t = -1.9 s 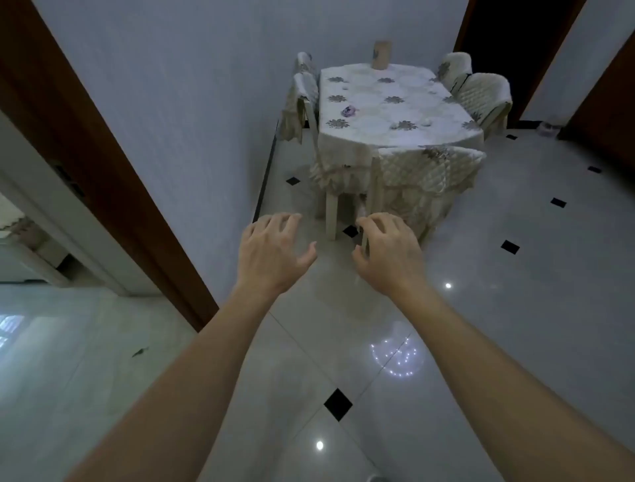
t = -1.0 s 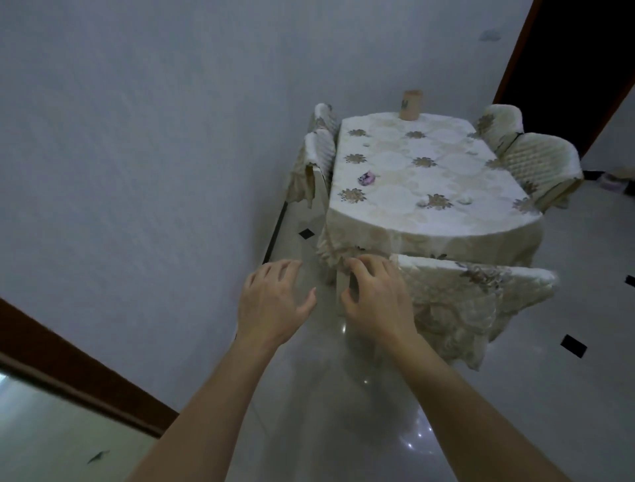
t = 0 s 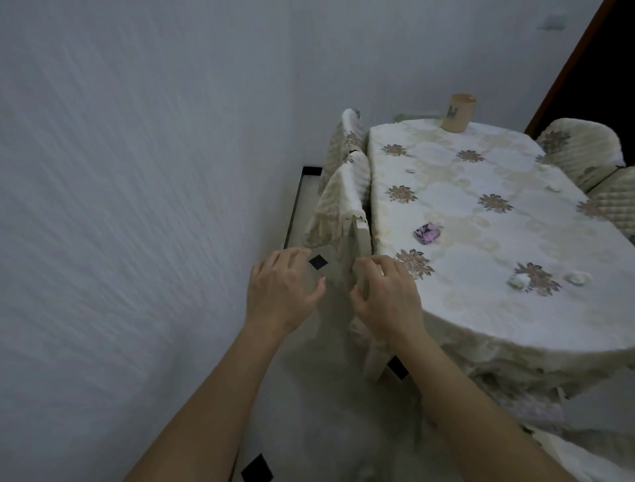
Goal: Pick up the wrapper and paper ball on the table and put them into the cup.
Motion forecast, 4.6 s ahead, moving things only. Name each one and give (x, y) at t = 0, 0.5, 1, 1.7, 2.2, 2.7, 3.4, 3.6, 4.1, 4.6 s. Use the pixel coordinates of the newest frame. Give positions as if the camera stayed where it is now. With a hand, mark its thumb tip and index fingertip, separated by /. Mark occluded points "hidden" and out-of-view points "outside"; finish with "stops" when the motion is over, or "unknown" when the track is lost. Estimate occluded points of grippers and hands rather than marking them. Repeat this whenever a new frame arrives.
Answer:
pink and purple wrapper: (427, 234) (427, 234) (427, 234) (427, 234) (434, 230) (429, 230) (427, 229) (437, 220) (442, 191) (382, 160)
small white paper ball: hidden hidden hidden hidden hidden (430, 220) (425, 204) (425, 197) (415, 169) (354, 149)
left hand: (321, 279)/(305, 252) (331, 191)/(322, 178) (399, 165)/(399, 155) (426, 218)/(442, 214) (441, 224)/(451, 223) (430, 221)/(437, 220) (425, 208)/(429, 206) (426, 201)/(429, 199) (418, 173)/(419, 169) (360, 152)/(359, 148)
right hand: (363, 290)/(363, 274) (364, 207)/(367, 195) (417, 191)/(425, 182) (427, 225)/(447, 226) (423, 216)/(449, 232) (423, 223)/(446, 226) (424, 224)/(427, 223) (434, 216)/(434, 219) (436, 185)/(435, 191) (378, 157)/(383, 160)

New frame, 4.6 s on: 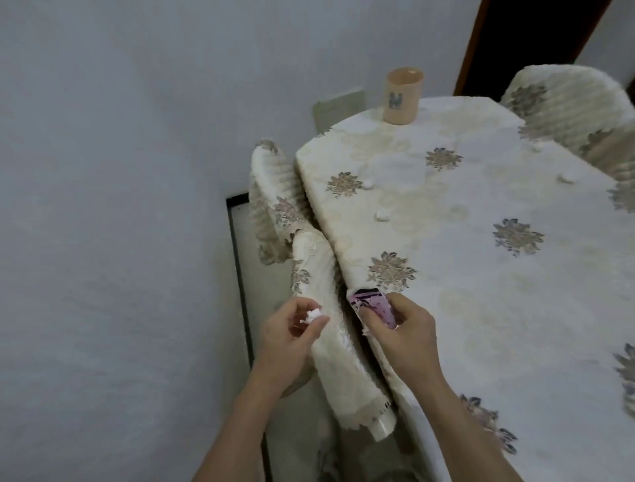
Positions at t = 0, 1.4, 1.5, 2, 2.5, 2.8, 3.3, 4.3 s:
pink and purple wrapper: (372, 306) (247, 237) (243, 224) (244, 156) (256, 128) (271, 117) (294, 99) (397, 82)
small white paper ball: (314, 316) (187, 234) (185, 222) (192, 147) (213, 108) (232, 89) (254, 61) (377, 23)
left hand: (327, 317)/(322, 312) (194, 234)/(192, 230) (192, 221)/(190, 219) (197, 146)/(195, 145) (219, 109)/(217, 106) (237, 91)/(235, 88) (258, 65)/(257, 61) (378, 32)/(379, 29)
right hand: (365, 311)/(381, 327) (227, 237)/(229, 243) (221, 223)/(227, 230) (226, 142)/(230, 148) (238, 109)/(241, 114) (253, 93)/(257, 99) (275, 74)/(277, 79) (385, 45)/(379, 48)

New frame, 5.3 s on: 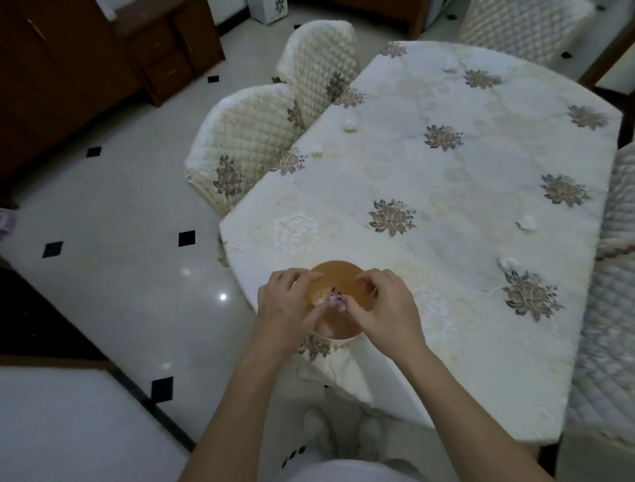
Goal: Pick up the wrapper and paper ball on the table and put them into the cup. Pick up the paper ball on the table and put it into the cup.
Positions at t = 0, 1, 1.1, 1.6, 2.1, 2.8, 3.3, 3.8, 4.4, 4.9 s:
left hand: (331, 303)/(319, 280) (506, 348)/(491, 297) (541, 370)/(530, 317) outside outside outside outside outside (608, 250)/(574, 250) (540, 262)/(511, 265)
right hand: (345, 299)/(355, 288) (535, 360)/(555, 331) (569, 387)/(598, 360) outside outside outside outside outside (608, 212)/(582, 201) (552, 228)/(533, 214)

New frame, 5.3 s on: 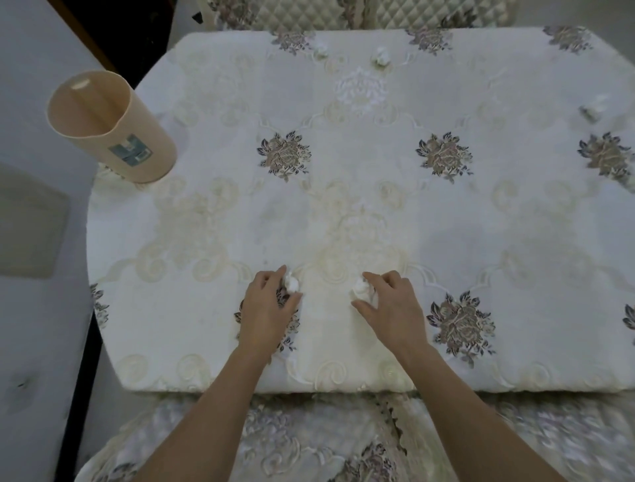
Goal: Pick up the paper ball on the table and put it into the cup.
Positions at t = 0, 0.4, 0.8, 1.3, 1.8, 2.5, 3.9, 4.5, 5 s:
white paper ball: (291, 284) (291, 283) (296, 280) (247, 358) outside outside outside outside (25, 30)
white paper ball: (361, 288) (360, 288) (368, 281) (349, 346) (173, 478) outside outside outside outside
left hand: (299, 296)/(284, 270) (297, 290)/(293, 279) (303, 289)/(299, 273) (261, 371)/(253, 356) outside outside outside outside (1, 28)/(27, 27)
right hand: (355, 303)/(365, 276) (355, 301)/(362, 283) (356, 292)/(363, 269) (333, 353)/(337, 325) outside/(159, 455) outside outside outside (4, 52)/(41, 64)

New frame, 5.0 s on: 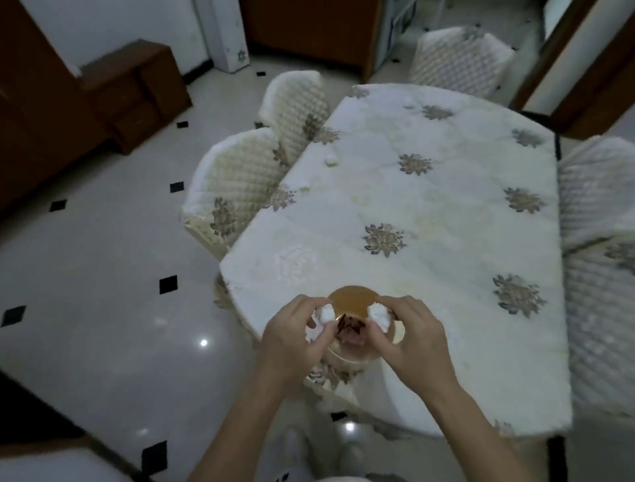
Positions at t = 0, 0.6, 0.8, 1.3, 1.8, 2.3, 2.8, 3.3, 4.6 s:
white paper ball: (324, 315) (339, 321) (343, 323) hidden hidden hidden hidden hidden hidden
white paper ball: (379, 316) (359, 346) (359, 346) hidden hidden hidden hidden hidden hidden
left hand: (333, 324)/(330, 307) (354, 327)/(351, 296) (354, 332)/(350, 298) (302, 327)/(289, 291) (88, 428)/(50, 406) outside outside outside (198, 58)/(212, 54)
right hand: (371, 322)/(376, 307) (370, 337)/(381, 310) (371, 335)/(379, 309) (317, 318)/(320, 287) (138, 383)/(128, 347) (59, 359)/(50, 330) outside (22, 168)/(29, 155) (205, 70)/(220, 69)

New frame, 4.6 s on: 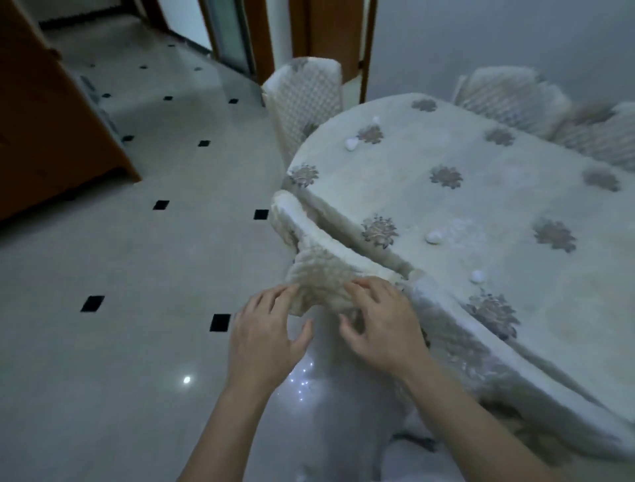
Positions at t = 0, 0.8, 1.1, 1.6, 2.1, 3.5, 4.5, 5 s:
white paper ball: (434, 238) (434, 238) (434, 238) (434, 238) (441, 237) (538, 218) outside outside
white paper ball: (477, 277) (477, 277) (477, 277) (477, 277) (484, 279) (595, 261) outside hidden
left hand: (309, 321)/(294, 293) (460, 230)/(455, 216) (446, 222)/(443, 214) (445, 236)/(442, 219) (443, 241)/(443, 230) (541, 226)/(547, 223) outside outside
right hand: (345, 319)/(347, 292) (509, 256)/(520, 245) (497, 255)/(508, 249) (472, 277)/(489, 274) (473, 281)/(486, 276) (586, 257)/(591, 258) outside outside

